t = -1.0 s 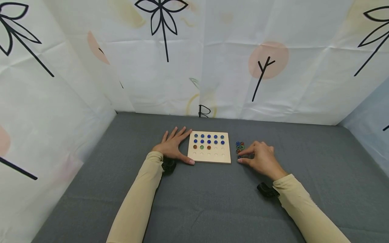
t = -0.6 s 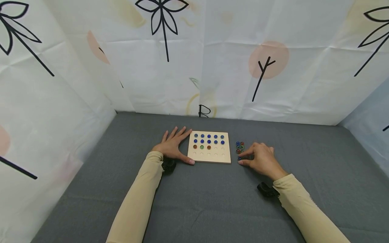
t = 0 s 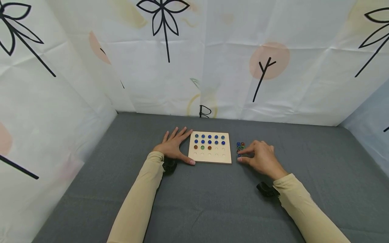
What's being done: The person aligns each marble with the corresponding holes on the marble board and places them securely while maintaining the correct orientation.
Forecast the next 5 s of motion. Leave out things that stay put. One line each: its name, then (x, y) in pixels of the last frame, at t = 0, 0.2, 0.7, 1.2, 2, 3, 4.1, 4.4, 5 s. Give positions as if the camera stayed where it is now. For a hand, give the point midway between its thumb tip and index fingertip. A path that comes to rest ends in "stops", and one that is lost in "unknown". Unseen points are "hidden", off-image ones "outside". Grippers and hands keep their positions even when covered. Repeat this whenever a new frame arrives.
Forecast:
blue glass marble: (239, 156) (237, 153) (228, 145) (222, 143) (218, 146) stops
right hand: (238, 158) (235, 155) (227, 147) (221, 144) (217, 148) (214, 149) (236, 139) (243, 138) (247, 144)

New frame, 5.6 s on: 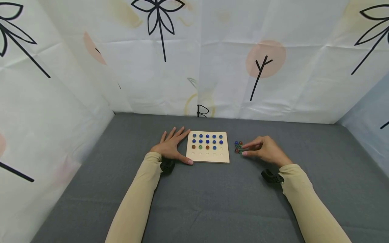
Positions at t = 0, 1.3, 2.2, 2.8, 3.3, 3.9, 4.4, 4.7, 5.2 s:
green glass marble: (241, 152) (241, 152) (238, 147) (231, 146) (226, 145) (224, 147) stops
right hand: (244, 152) (240, 155) (238, 150) (230, 148) (224, 147) (223, 150) stops

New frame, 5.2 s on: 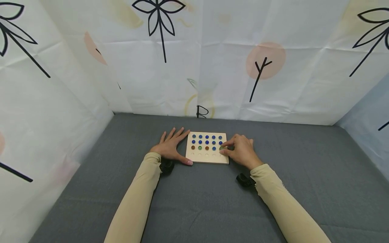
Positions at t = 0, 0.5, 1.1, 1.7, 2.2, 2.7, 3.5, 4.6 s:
red glass marble: (236, 152) (236, 152) (236, 152) (236, 152) (236, 152) (237, 151) (232, 148) (210, 145)
right hand: (220, 151) (229, 145) (234, 146) (236, 152) (235, 154) (236, 154) (231, 150) (208, 148)

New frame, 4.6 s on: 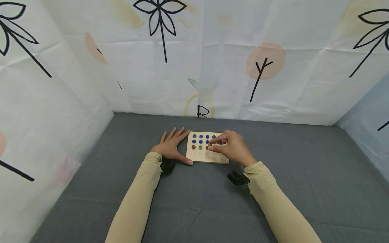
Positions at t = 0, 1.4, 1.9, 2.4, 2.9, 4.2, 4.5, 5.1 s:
red glass marble: (210, 144) (195, 151) (195, 153) stops
right hand: (209, 147) (192, 153) (191, 155) (190, 155) (190, 155) (210, 148) (222, 147) (239, 148)

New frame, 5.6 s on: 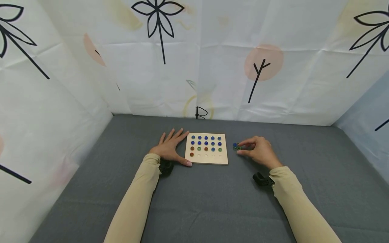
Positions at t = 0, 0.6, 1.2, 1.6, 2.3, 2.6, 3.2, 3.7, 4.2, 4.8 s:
green glass marble: (239, 148) (239, 148) (239, 148) (239, 148) (239, 148) (239, 149) (237, 146) (232, 147) (226, 146) (214, 148)
right hand: (238, 150) (239, 150) (238, 150) (239, 151) (239, 151) (238, 150) (236, 149) (231, 149) (224, 149) (212, 150)

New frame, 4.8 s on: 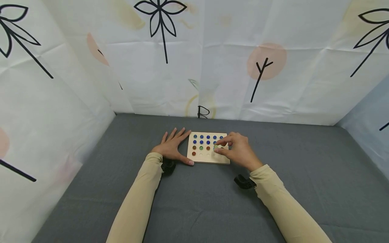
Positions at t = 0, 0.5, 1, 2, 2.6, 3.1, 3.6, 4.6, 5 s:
green glass marble: (216, 147) (211, 149) (208, 152) (204, 155) (201, 153) stops
right hand: (214, 149) (208, 151) (205, 155) (201, 157) (199, 155) (199, 155) (210, 148) (240, 137) (243, 142)

